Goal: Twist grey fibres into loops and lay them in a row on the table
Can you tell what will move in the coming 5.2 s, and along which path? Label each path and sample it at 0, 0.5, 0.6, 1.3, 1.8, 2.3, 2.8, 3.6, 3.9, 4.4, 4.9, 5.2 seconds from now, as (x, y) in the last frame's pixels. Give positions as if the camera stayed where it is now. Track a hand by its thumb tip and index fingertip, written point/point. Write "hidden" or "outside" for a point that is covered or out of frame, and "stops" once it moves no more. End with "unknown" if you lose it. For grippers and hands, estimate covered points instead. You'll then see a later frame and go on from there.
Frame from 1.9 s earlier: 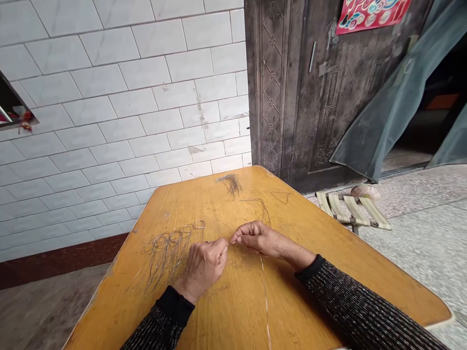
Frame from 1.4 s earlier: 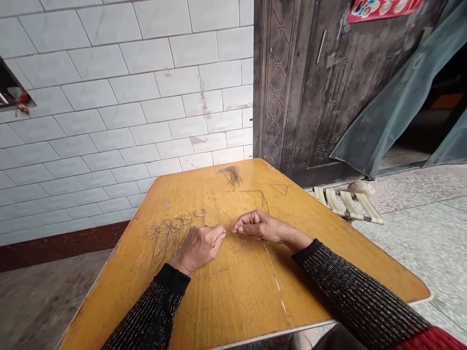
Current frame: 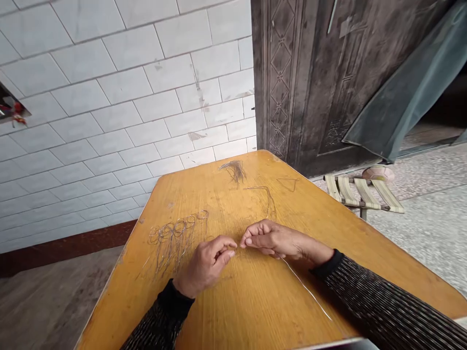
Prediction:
thin grey fibre strand: (285, 262) (267, 255) (268, 261) (264, 265) (257, 274) (254, 285) (251, 273) (247, 249) (249, 253) (255, 256) (258, 259) (256, 260)
left hand: (230, 250)/(235, 249) (227, 250)/(234, 248) (230, 250)/(235, 250) (223, 241)/(227, 244) (226, 244)/(233, 243) (229, 247)/(233, 251) (233, 246)/(237, 248) (226, 234)/(229, 231) (220, 229)/(222, 224) (225, 233)/(223, 229) (223, 232)/(223, 230) (222, 230)/(222, 229)
right hand: (246, 242)/(245, 248) (247, 238)/(250, 247) (246, 238)/(251, 247) (245, 244)/(242, 243) (243, 258)/(242, 263) (244, 267)/(246, 271) (238, 251)/(245, 256) (243, 226)/(246, 232) (242, 230)/(242, 233) (241, 226)/(251, 241) (239, 230)/(249, 244) (238, 232)/(247, 244)

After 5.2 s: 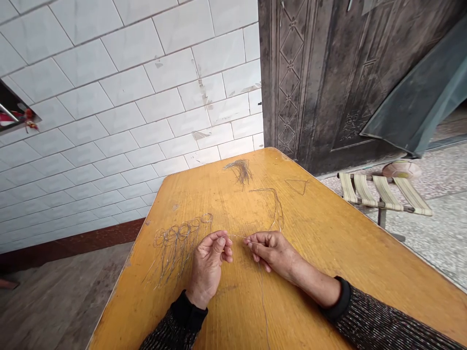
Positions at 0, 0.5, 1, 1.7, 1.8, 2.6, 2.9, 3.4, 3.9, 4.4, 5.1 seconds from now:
thin grey fibre strand: (261, 272) (261, 273) (262, 272) (255, 255) (255, 254) (264, 260) (266, 272) (263, 275) (259, 273) (264, 252) (270, 247)
left hand: (225, 239)/(226, 237) (223, 239)/(223, 239) (220, 237)/(220, 239) (261, 271)/(261, 273) (261, 271)/(262, 274) (242, 249)/(248, 248) (234, 242)/(235, 238) (230, 243)/(232, 239) (229, 240)/(232, 235) (268, 283)/(273, 280) (271, 290)/(277, 296)
right hand: (243, 242)/(252, 254) (243, 242)/(253, 256) (242, 242)/(251, 256) (249, 232)/(252, 246) (249, 232)/(252, 245) (251, 230)/(255, 239) (245, 240)/(253, 249) (243, 246)/(252, 255) (245, 242)/(253, 251) (259, 224)/(262, 235) (266, 216)/(270, 226)

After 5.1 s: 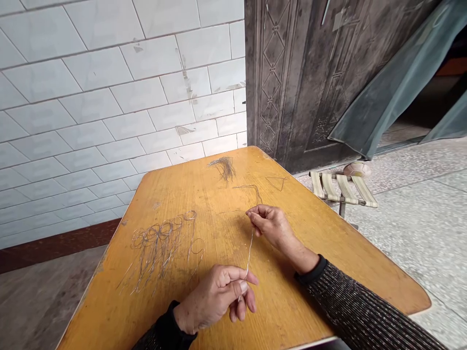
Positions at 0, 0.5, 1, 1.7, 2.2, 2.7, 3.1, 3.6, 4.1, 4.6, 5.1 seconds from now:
thin grey fibre strand: (251, 241) (249, 234) (232, 221) (256, 199) hidden hidden hidden hidden hidden hidden hidden
thin grey fibre strand: (190, 254) (190, 254) (190, 254) (190, 254) (190, 254) (198, 259) (221, 254) (214, 257) (234, 250) (244, 250) (257, 254)
left hand: (252, 283)/(257, 288) (242, 273)/(248, 280) (234, 256)/(241, 261) (236, 260)/(242, 264) (253, 314)/(263, 326) (254, 328)/(263, 347) (181, 227)/(181, 226) (215, 239)/(219, 241) (213, 239)/(216, 244) (216, 246)/(216, 236) (214, 243)/(224, 244)
right hand: (248, 212)/(251, 221) (248, 206)/(249, 213) (227, 231)/(233, 240) (254, 201)/(256, 206) (227, 225)/(224, 229) (215, 245)/(218, 253) (231, 233)/(233, 240) (224, 231)/(219, 226) (221, 229)/(226, 233) (228, 230)/(226, 232) (237, 228)/(233, 231)

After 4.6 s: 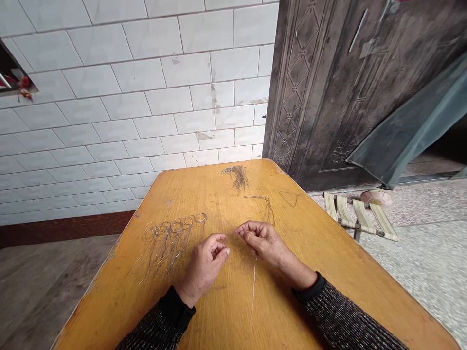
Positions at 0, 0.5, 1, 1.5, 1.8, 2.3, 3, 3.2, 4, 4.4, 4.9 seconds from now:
thin grey fibre strand: (255, 258) (269, 263) (269, 263) (263, 264) (262, 266) (266, 266) (267, 265) (267, 265) (268, 265) (266, 266) (259, 271)
left hand: (226, 249)/(227, 240) (225, 246)/(234, 248) (219, 243)/(225, 249) (225, 246)/(227, 242) (226, 248)/(234, 247) (221, 252)/(226, 255) (223, 258)/(223, 260) (223, 257)/(223, 261) (219, 258)/(221, 260) (209, 248)/(210, 256) (227, 258)/(228, 265)
right hand: (240, 235)/(238, 237) (250, 235)/(245, 238) (248, 240)/(243, 244) (245, 238)/(242, 242) (242, 243)/(239, 246) (246, 243)/(242, 246) (247, 244)/(244, 247) (248, 245)/(244, 247) (246, 243)/(244, 247) (245, 243)/(244, 246) (239, 247)/(238, 252)

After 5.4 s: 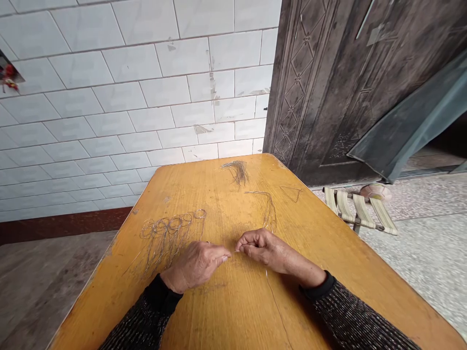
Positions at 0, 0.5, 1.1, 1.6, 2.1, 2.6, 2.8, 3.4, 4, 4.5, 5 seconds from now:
thin grey fibre strand: (266, 271) (246, 261) (244, 271) (243, 280) (237, 268) (243, 257) (243, 256) (243, 259) (241, 258) (244, 254) (249, 250)
left hand: (225, 255)/(228, 261) (212, 237)/(218, 234) (217, 239)/(225, 241) (221, 245)/(227, 248) (224, 247)/(232, 248) (230, 259)/(240, 257) (236, 251)/(242, 255) (244, 250)/(246, 256) (239, 253)/(235, 263) (246, 257)/(244, 267) (252, 264)/(250, 276)
right hand: (246, 252)/(239, 257) (235, 245)/(234, 241) (230, 246)/(227, 254) (231, 264)/(234, 276) (228, 245)/(235, 255) (238, 229)/(244, 241) (240, 226)/(244, 237) (242, 225)/(240, 241) (241, 225)/(242, 238) (244, 226)/(247, 234) (250, 219)/(252, 230)

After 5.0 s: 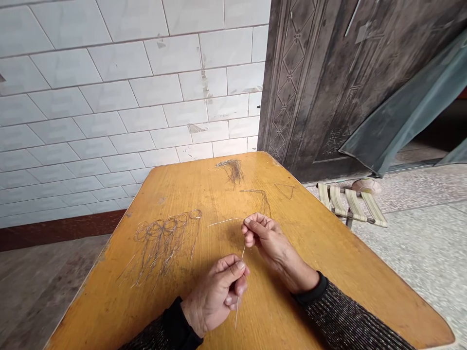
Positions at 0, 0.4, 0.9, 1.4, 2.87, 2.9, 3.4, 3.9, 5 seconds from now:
thin grey fibre strand: (244, 250) (251, 243) (264, 226) (242, 255) (243, 258) (243, 258) (257, 234) (263, 203) hidden
left hand: (247, 264)/(245, 275) (255, 277)/(250, 290) (260, 303)/(253, 314) (214, 232)/(213, 228) (208, 229)/(208, 230) (208, 229)/(208, 230) (202, 225)/(199, 219) (205, 231)/(207, 227) (239, 284)/(248, 287)
right hand: (244, 218)/(246, 229) (252, 212)/(255, 220) (271, 199)/(273, 204) (238, 223)/(242, 235) (235, 225)/(241, 236) (236, 225)/(241, 236) (248, 206)/(253, 216) (257, 189)/(263, 192) (208, 238)/(209, 240)

